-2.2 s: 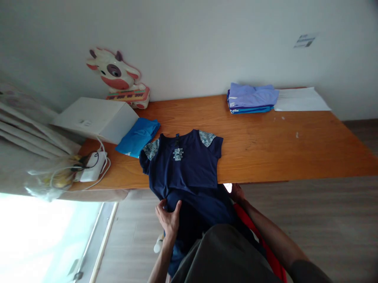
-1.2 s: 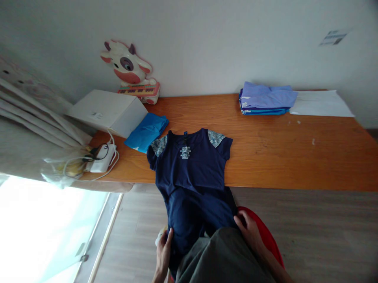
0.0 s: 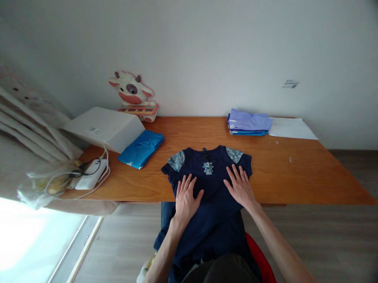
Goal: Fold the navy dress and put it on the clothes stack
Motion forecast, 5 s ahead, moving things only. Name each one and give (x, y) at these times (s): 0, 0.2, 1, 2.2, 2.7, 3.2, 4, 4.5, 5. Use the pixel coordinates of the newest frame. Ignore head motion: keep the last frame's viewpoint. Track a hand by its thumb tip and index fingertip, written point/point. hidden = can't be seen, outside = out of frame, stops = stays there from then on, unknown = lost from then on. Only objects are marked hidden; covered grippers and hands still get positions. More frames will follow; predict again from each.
left hand: (200, 189)/(197, 177) (181, 183)/(180, 176) (175, 172)/(175, 168) (177, 178)/(166, 165) (176, 178)/(161, 165) (174, 176)/(167, 166) (182, 174)/(169, 163) (185, 169)/(183, 157) (196, 170)/(190, 158)
right hand: (226, 180)/(226, 167) (239, 181)/(240, 169) (249, 176)/(246, 165) (253, 169)/(254, 160) (257, 173)/(257, 166) (253, 172)/(252, 164) (237, 173)/(242, 158) (236, 165)/(230, 158) (225, 166)/(227, 155)

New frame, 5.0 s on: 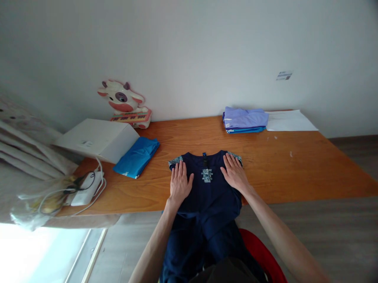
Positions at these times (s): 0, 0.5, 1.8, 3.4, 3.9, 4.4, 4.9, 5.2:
navy dress with patterned shoulders: (207, 206) (205, 208) (210, 216) (206, 204) (209, 222) (210, 217) (208, 182) (207, 183)
left hand: (192, 175)/(185, 163) (174, 181)/(170, 171) (179, 253)/(172, 228) (149, 238)/(150, 237) outside/(142, 281) (131, 268)/(133, 265) (165, 162)/(165, 163) (163, 160)/(161, 160)
right hand: (223, 168)/(224, 156) (238, 177)/(235, 171) (249, 253)/(247, 250) unknown

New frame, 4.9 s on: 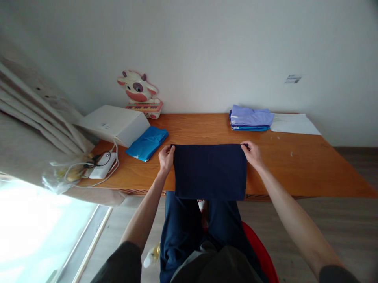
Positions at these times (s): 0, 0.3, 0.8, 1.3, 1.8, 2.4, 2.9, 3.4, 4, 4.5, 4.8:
navy dress with patterned shoulders: (210, 171) (209, 172) (209, 170) (209, 170) (210, 170) (210, 172) (210, 173) (209, 167) (211, 162) (212, 168) (211, 167)
left hand: (174, 147)/(174, 150) (172, 146)/(170, 147) (175, 189)/(174, 190) (185, 193)/(184, 194) (181, 193)/(177, 198) (178, 194)/(176, 200) (178, 193)/(173, 195) (179, 183)/(178, 175) (179, 162)/(178, 164) (181, 158)/(180, 160) (183, 155)/(181, 152)
right hand: (241, 145)/(240, 146) (239, 145)/(242, 143) (244, 197)/(243, 195) (237, 192)/(238, 190) (240, 190)/(244, 192) (239, 194)/(243, 196) (242, 196)/(248, 200) (247, 181)/(245, 175) (249, 163)/(249, 162) (244, 156)/(245, 156) (238, 153)/(238, 153)

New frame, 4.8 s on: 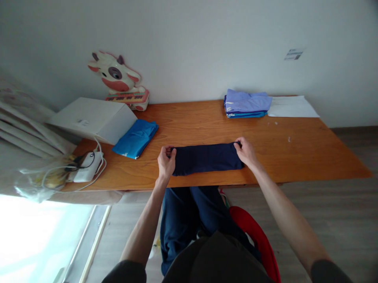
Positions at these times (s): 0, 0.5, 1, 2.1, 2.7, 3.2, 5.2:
navy dress with patterned shoulders: (207, 159) (207, 158) (206, 158) (220, 143) (245, 98) stops
bright blue sports T-shirt: (136, 138) (136, 138) (136, 138) (136, 138) (136, 138) (137, 134) (202, 238)
left hand: (175, 148)/(173, 146) (199, 153)/(203, 147) (205, 156)/(202, 144) (200, 136)/(190, 130) (197, 116)/(192, 110) (149, 141)/(149, 137) (206, 222)/(197, 234)
right hand: (235, 142)/(235, 141) (220, 148)/(216, 141) (217, 151)/(222, 139) (250, 134)/(257, 124) (272, 118)/(280, 109) (253, 155)/(251, 151) (205, 212)/(195, 198)

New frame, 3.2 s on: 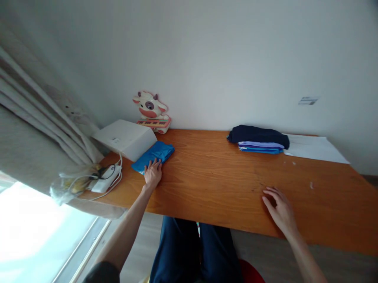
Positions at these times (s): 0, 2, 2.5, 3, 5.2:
bright blue sports T-shirt: (154, 156) outside (194, 273) outside (208, 235)
left hand: (162, 165)/(163, 160) (203, 280)/outside unknown
right hand: (265, 198)/(263, 192) (204, 262)/(196, 240) (256, 248)/(254, 242) unknown

